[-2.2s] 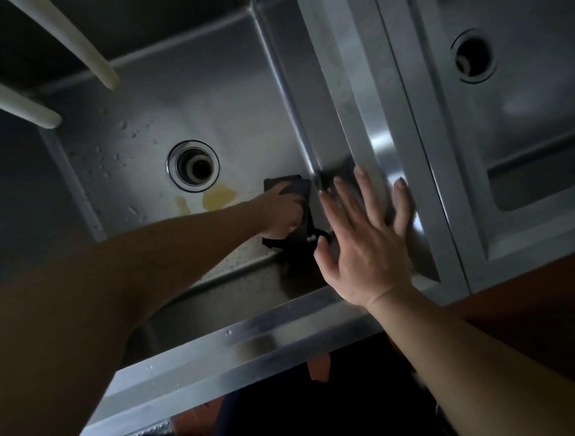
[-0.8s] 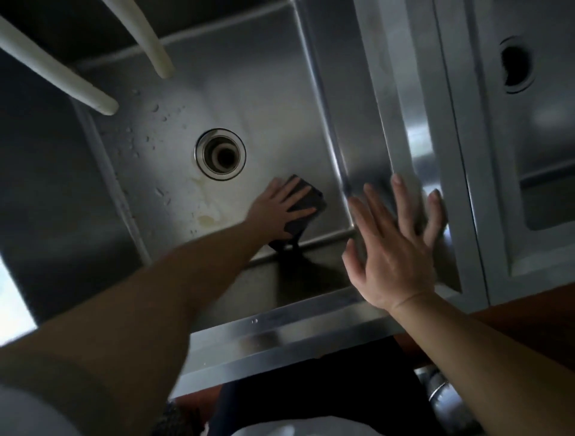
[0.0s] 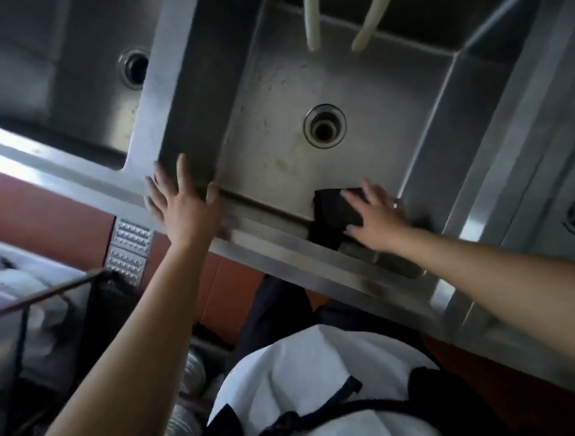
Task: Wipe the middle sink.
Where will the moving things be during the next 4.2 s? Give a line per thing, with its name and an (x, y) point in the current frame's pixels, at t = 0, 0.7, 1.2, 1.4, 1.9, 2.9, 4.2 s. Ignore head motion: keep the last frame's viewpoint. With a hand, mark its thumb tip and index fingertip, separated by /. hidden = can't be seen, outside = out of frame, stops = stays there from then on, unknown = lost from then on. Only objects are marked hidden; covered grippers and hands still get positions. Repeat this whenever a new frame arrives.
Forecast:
dark grey cloth with yellow-green underside: (341, 209) (299, 190) (283, 181) (310, 190) (241, 166) (263, 176) (271, 59)
left hand: (214, 185)/(186, 157) (194, 200)/(163, 199) (196, 202)/(164, 199) (197, 202)/(165, 200) (197, 201)/(165, 198) (189, 206)/(149, 171) (182, 84)/(184, 44)
right hand: (350, 227)/(342, 192) (308, 209)/(287, 198) (302, 199)/(277, 193) (328, 204)/(303, 204) (251, 195)/(221, 181) (263, 201)/(263, 179) (257, 98)/(259, 67)

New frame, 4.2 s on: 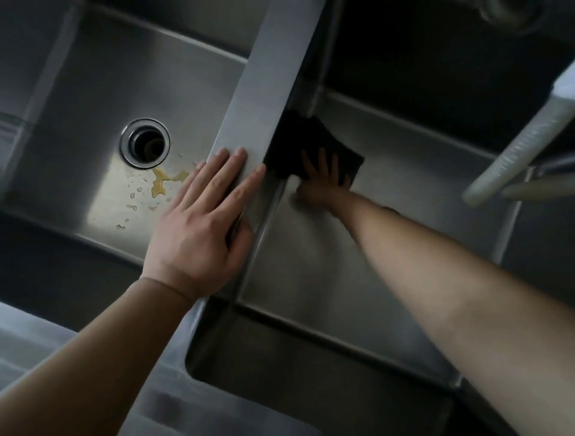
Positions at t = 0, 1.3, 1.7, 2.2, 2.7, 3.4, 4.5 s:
dark grey cloth with yellow-green underside: (322, 153) (385, 142) (347, 140) (324, 272) (468, 198) (452, 151) (338, 300)
left hand: (243, 215)/(255, 163) (244, 215)/(255, 163) (246, 216)/(255, 165) (245, 223)/(256, 167) (309, 276)/(298, 238) (303, 282)/(297, 237) (332, 359)/(343, 312)
right hand: (301, 195)/(302, 157) (384, 144)/(412, 134) (312, 168)/(320, 141) (328, 309)/(308, 289) (432, 209)/(451, 186) (428, 176)/(436, 147) (348, 330)/(343, 291)

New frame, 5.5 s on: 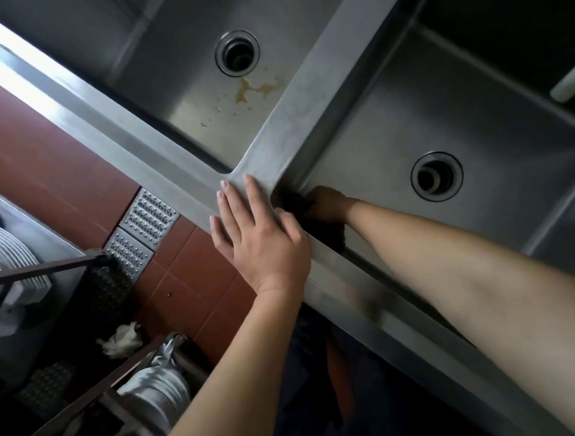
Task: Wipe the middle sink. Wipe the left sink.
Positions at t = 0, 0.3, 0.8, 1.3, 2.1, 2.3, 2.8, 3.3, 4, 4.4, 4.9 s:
dark grey cloth with yellow-green underside: (319, 225) (320, 220) (403, 336) (552, 410) (323, 285) (262, 241) (322, 73) outside outside outside (213, 53)
left hand: (275, 213)/(244, 180) (275, 213)/(246, 180) (287, 232)/(270, 186) (448, 350)/(464, 317) (193, 285)/(202, 226) (148, 263)/(142, 200) (152, 167)/(140, 98) (172, 66)/(175, 2) outside (169, 2)/outside (215, 44)/(225, 34)
right hand: (304, 214)/(305, 208) (316, 219)/(310, 218) (401, 311)/(391, 308) outside/(529, 369) (275, 306)/(291, 263) (219, 266)/(234, 222) (269, 86)/(309, 52) outside outside outside outside

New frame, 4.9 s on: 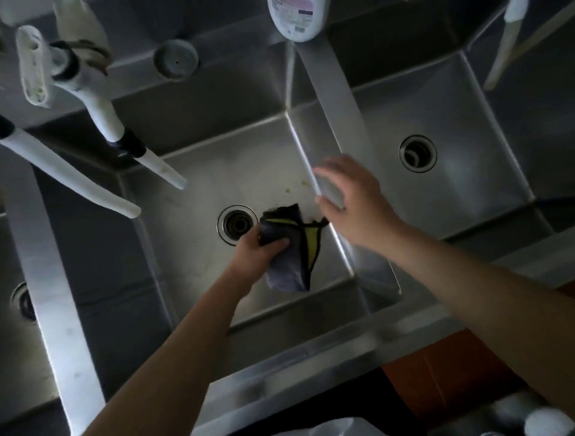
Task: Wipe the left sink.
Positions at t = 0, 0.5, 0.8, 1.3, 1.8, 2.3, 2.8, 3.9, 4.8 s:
dark grey cloth with yellow-green underside: (290, 249) (258, 168) (263, 168) (313, 238) (273, 131) (293, 177) (325, 265) (238, 158) (285, 207)
left hand: (287, 244)/(281, 232) (277, 181)/(273, 157) (274, 177)/(263, 159) (320, 254)/(318, 231) (288, 135)/(276, 121) (311, 189)/(302, 170) (326, 290)/(341, 268) (254, 171)/(243, 150) (190, 282)/(176, 249)
right hand: (319, 197)/(317, 171) (346, 168)/(341, 129) (346, 166)/(342, 128) (345, 169)/(342, 129) (346, 167)/(342, 131) (345, 170)/(341, 131) (346, 169)/(340, 136) (283, 241)/(294, 212) (273, 222)/(277, 198)

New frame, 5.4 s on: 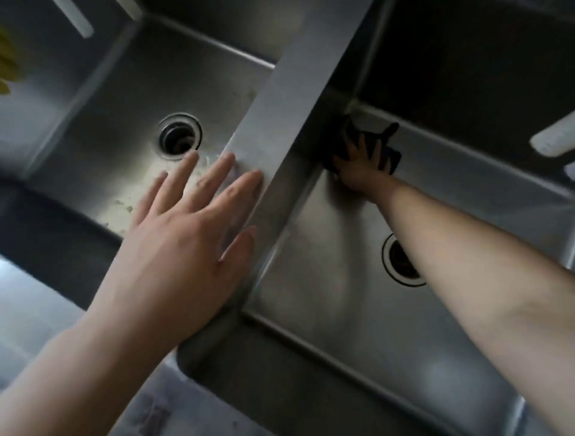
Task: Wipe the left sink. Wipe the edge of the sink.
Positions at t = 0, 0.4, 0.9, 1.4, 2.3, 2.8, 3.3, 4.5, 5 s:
dark grey cloth with yellow-green underside: (361, 153) (296, 278) (378, 358) (408, 351) (381, 138) (483, 213) (424, 369) hidden hidden
left hand: (254, 226)/(257, 168) (226, 365)/(196, 289) (301, 392)/(257, 329) (303, 308)/(268, 230) (302, 193)/(283, 108) (313, 198)/(289, 109) outside/(352, 419) unknown
right hand: (339, 159)/(350, 137) (282, 311)/(270, 278) (383, 390)/(353, 357) (393, 380)/(379, 341) (349, 142)/(363, 113) (466, 213)/(490, 193) (441, 396)/(421, 353) unknown

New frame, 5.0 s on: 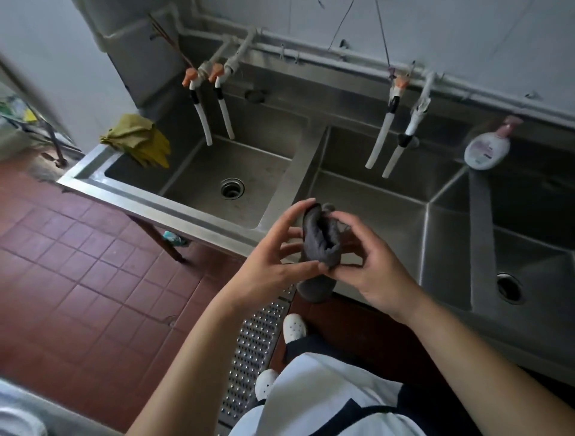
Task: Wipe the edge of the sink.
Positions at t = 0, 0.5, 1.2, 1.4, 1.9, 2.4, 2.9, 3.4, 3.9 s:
dark grey cloth with yellow-green underside: (319, 250) (252, 196) (234, 165) (242, 180) (262, 225) (262, 234) (267, 219) (228, 192) (224, 173)
left hand: (328, 269)/(316, 203) (234, 202)/(230, 193) (206, 166)/(213, 154) (209, 183)/(219, 177) (240, 205)/(253, 206) (238, 227)/(248, 221) (265, 221)/(271, 214) (225, 187)/(234, 175) (225, 170)/(225, 162)
right hand: (319, 267)/(326, 211) (275, 197)/(276, 179) (267, 164)/(261, 151) (271, 191)/(263, 183) (298, 221)/(294, 218) (284, 256)/(288, 245) (289, 215)/(287, 204) (273, 169)/(285, 159) (282, 152)/(292, 140)

